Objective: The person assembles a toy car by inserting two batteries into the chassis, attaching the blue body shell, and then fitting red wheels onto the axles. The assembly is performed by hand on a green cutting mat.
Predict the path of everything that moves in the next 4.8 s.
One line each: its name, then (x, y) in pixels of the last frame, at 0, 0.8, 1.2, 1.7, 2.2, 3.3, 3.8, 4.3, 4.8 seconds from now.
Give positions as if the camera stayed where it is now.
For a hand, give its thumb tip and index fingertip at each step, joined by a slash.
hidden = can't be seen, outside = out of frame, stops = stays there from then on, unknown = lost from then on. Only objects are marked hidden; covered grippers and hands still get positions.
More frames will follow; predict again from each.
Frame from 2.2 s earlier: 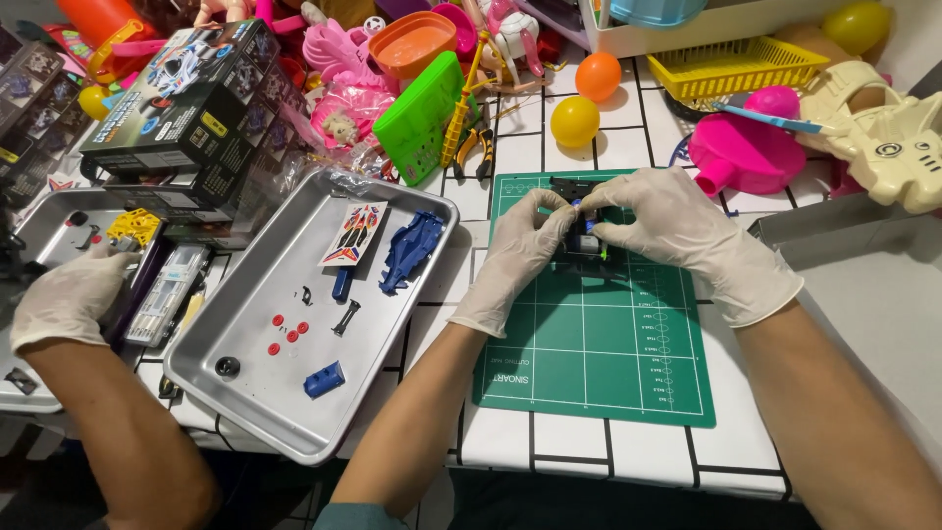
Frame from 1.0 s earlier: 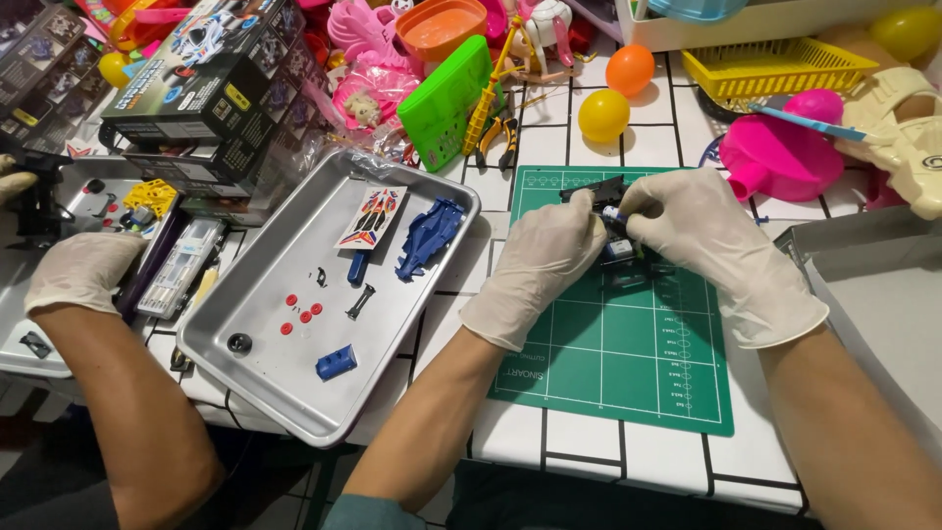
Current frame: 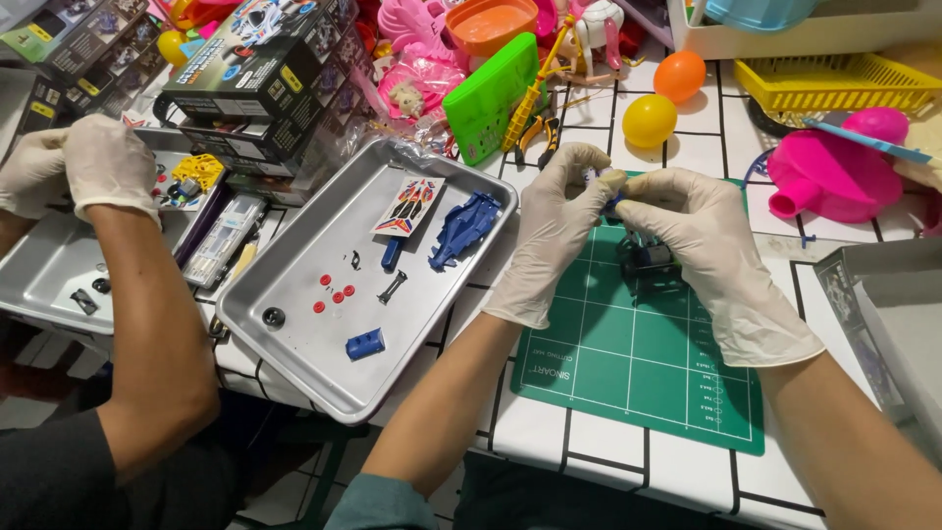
blue car body shell: (465, 230) (465, 230) (465, 230) (465, 230) (465, 230) (466, 221) (468, 232) (442, 246) (566, 141)
blue and white battery: (611, 191) (613, 185) (524, 193) (425, 286) (432, 291) (410, 287) stops
blue and white battery: (592, 177) (576, 173) (505, 209) (419, 303) (424, 309) (425, 318) stops
left hand: (618, 176)/(605, 165) (612, 159)/(593, 155) (597, 177)/(587, 157) (607, 180)/(605, 171) (599, 183)/(603, 175) (595, 178)/(599, 169) (593, 176)/(597, 169) (604, 173)/(560, 162) (592, 173)/(585, 156)
right hand: (605, 214)/(623, 189) (595, 195)/(615, 169) (544, 205)/(541, 167) (438, 282)/(412, 279) (445, 274)/(428, 287) (491, 240)/(498, 254) (487, 231)/(486, 241) (469, 225)/(453, 227) (590, 143)/(579, 99)

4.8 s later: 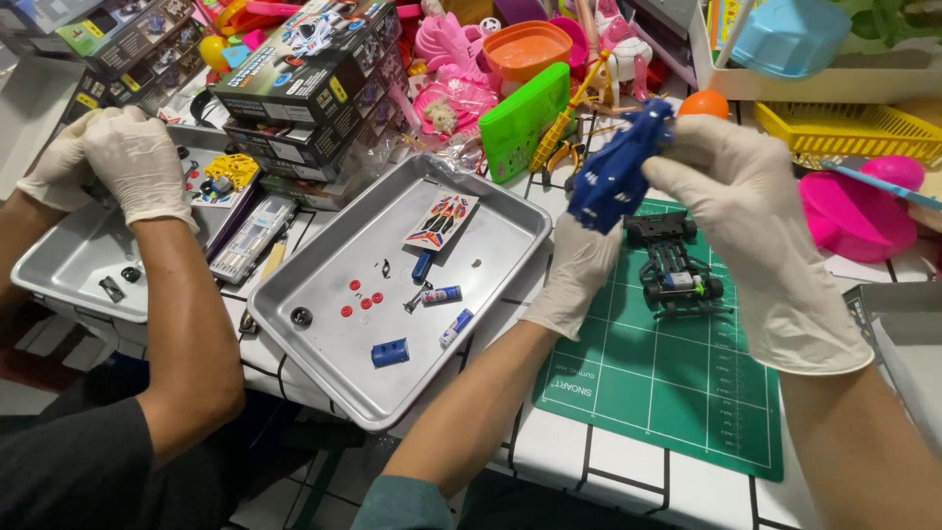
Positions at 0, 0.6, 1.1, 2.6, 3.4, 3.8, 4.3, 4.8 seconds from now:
black toy car chassis: (673, 264) (673, 264) (673, 264) (676, 268) (668, 274) (664, 275) stops
blue car body shell: (620, 166) (613, 167) (603, 166) (627, 203) (640, 210) stops
black battery retainer bar: (415, 299) (415, 299) hidden hidden (704, 261) (696, 262) (695, 277) (682, 272)
left hand: (625, 198)/(617, 182) (623, 187)/(606, 158) (629, 188)/(600, 167) (651, 235)/(623, 175) (645, 239)/(637, 186) stops
right hand: (643, 170)/(635, 128) (635, 150)/(645, 91) (409, 304)/(402, 302) (696, 261)/(694, 234) (716, 270)/(699, 252) (705, 277)/(689, 255) (711, 280)/(703, 273) (692, 266)/(682, 252)

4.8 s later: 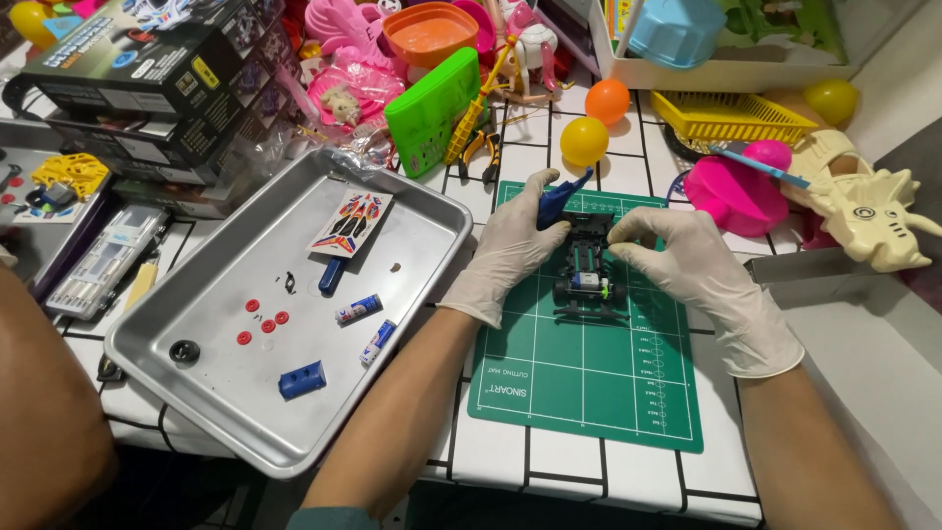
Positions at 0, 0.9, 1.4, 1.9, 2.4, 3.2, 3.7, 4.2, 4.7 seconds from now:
blue car body shell: (559, 199) (562, 197) (563, 200) (564, 200) (564, 200) (563, 199) (548, 182) (576, 190) (603, 196)
black battery retainer bar: (605, 257) (583, 250) (582, 252) (582, 250) (584, 251) (589, 247) (591, 248) hidden hidden
left hand: (568, 225)/(556, 171) (577, 226)/(558, 174) (574, 233)/(559, 173) (573, 232)/(561, 174) (571, 231)/(563, 176) (572, 217)/(560, 176) (567, 195)/(555, 177) (600, 191)/(586, 170) (619, 221)/(611, 196)
right hand: (615, 251)/(605, 237) (593, 255)/(583, 244) (594, 253)/(584, 246) (593, 253)/(581, 244) (594, 253)/(584, 243) (606, 243)/(594, 238) (619, 241)/(605, 237) (596, 241)/(612, 187) (605, 220)/(629, 181)

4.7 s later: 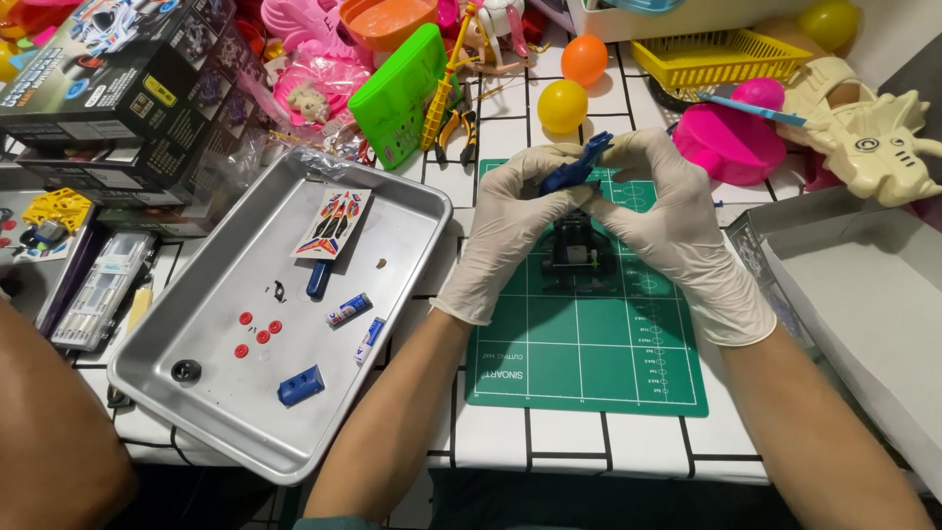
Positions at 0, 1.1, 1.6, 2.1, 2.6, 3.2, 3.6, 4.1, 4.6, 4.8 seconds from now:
blue car body shell: (574, 166) (567, 172) (578, 175) (590, 187) (577, 199) (572, 217) (575, 228) stops
left hand: (593, 191)/(582, 165) (573, 155)/(578, 149) (539, 149)/(545, 170) (556, 213)/(535, 176) (557, 213)/(536, 174) (553, 212)/(537, 173) (560, 196)/(538, 173) (574, 231)/(545, 176) (573, 229)/(543, 169) (576, 226)/(524, 173)
right hand: (579, 191)/(598, 147) (576, 239)/(574, 161) (596, 226)/(594, 153) (614, 203)/(597, 172) (598, 217)/(583, 184) (593, 249)/(571, 195) (600, 266)/(571, 203) (598, 266)/(570, 207) (588, 261)/(570, 206) (591, 259)/(569, 204)

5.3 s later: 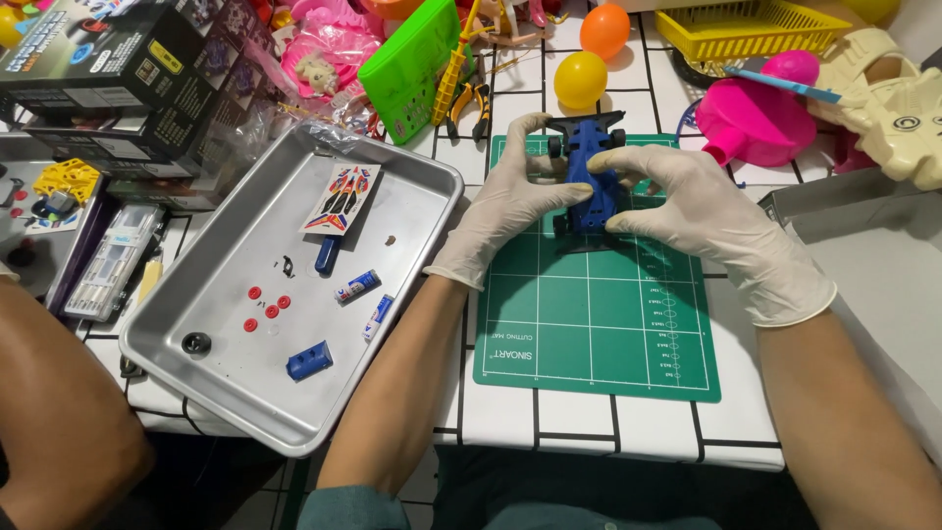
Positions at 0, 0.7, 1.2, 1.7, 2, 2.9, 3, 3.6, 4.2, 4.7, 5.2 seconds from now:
black toy car chassis: (587, 191) (581, 188) (585, 174) (573, 174) (563, 165) (565, 170) (560, 167) (545, 147) (569, 171) (564, 168) (562, 151)
blue car body shell: (589, 177) (582, 173) (585, 162) (572, 161) (561, 153) (563, 157) (560, 154) (544, 134) (571, 160) (567, 157) (565, 142)
small black body clip: (287, 266) (287, 266) (287, 266) (287, 266) (287, 266) hidden hidden hidden (616, 182) (613, 182) (618, 170)
left hand: (589, 189)/(552, 122) (583, 187)/(539, 119) (593, 173)/(588, 167) (590, 168)/(583, 171) (577, 156)/(575, 157) (590, 159)/(570, 161) (587, 154)/(569, 157) (566, 143)/(564, 152) (600, 138)/(571, 141) (598, 135)/(566, 141) (607, 130)/(564, 122)
right hand: (608, 229)/(590, 162) (598, 220)/(583, 150) (605, 217)/(590, 147) (596, 218)/(587, 137) (602, 196)/(598, 134) (274, 289)/(290, 274) (272, 275)/(293, 274) (547, 163)/(540, 147) (623, 186)/(618, 174) (618, 187)/(617, 174) (624, 171)/(626, 158)

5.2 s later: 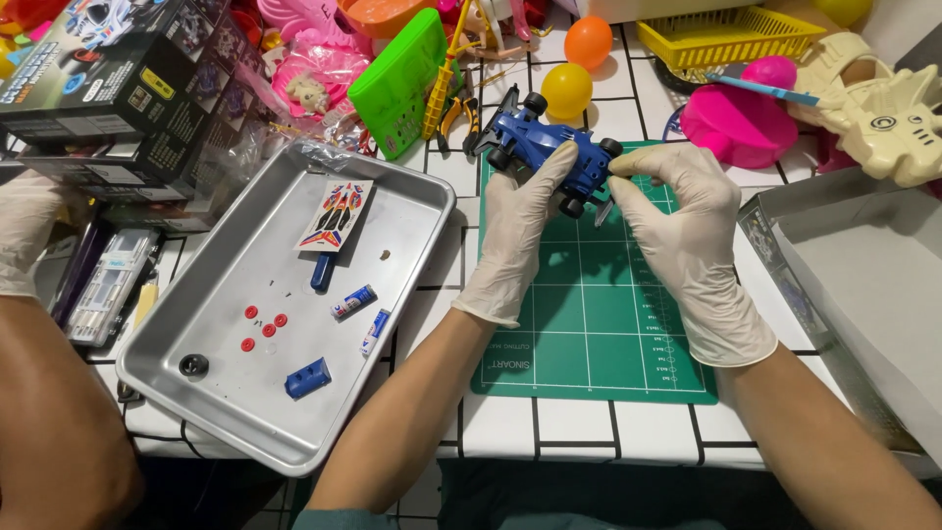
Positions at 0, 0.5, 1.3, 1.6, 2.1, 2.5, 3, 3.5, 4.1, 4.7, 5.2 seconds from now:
black toy car chassis: (551, 159) (547, 156) (554, 159) (557, 160) (555, 166) (560, 167) (584, 201) (581, 216) (567, 183) (576, 219) (583, 225)
blue car body shell: (553, 150) (550, 149) (557, 152) (560, 153) (557, 156) (559, 157) (584, 189) (579, 204) (568, 179) (574, 209) (582, 214)
blue rear spoiler: (306, 378) (306, 378) (306, 378) (306, 378) (306, 378) (306, 378) (306, 378) (306, 378) (306, 378) (447, 282) (606, 173)
left hand: (593, 138)/(552, 131) (595, 142)/(542, 127) (595, 151)/(543, 131) (597, 148)/(545, 128) (588, 146)/(548, 132) (569, 151)/(566, 146) (593, 192)/(516, 146) (588, 204)/(539, 162) (582, 209)/(548, 174) (587, 208)/(545, 173) (555, 156)/(549, 137)
right hand: (612, 177)/(613, 164) (609, 176)/(618, 155) (612, 170)/(622, 160) (613, 171)/(624, 158) (623, 170)/(626, 161) (663, 156)/(652, 156) (617, 192)/(610, 177) (602, 215)/(596, 198) (493, 258)/(482, 250) (303, 376)/(295, 378) (609, 193)/(597, 136)

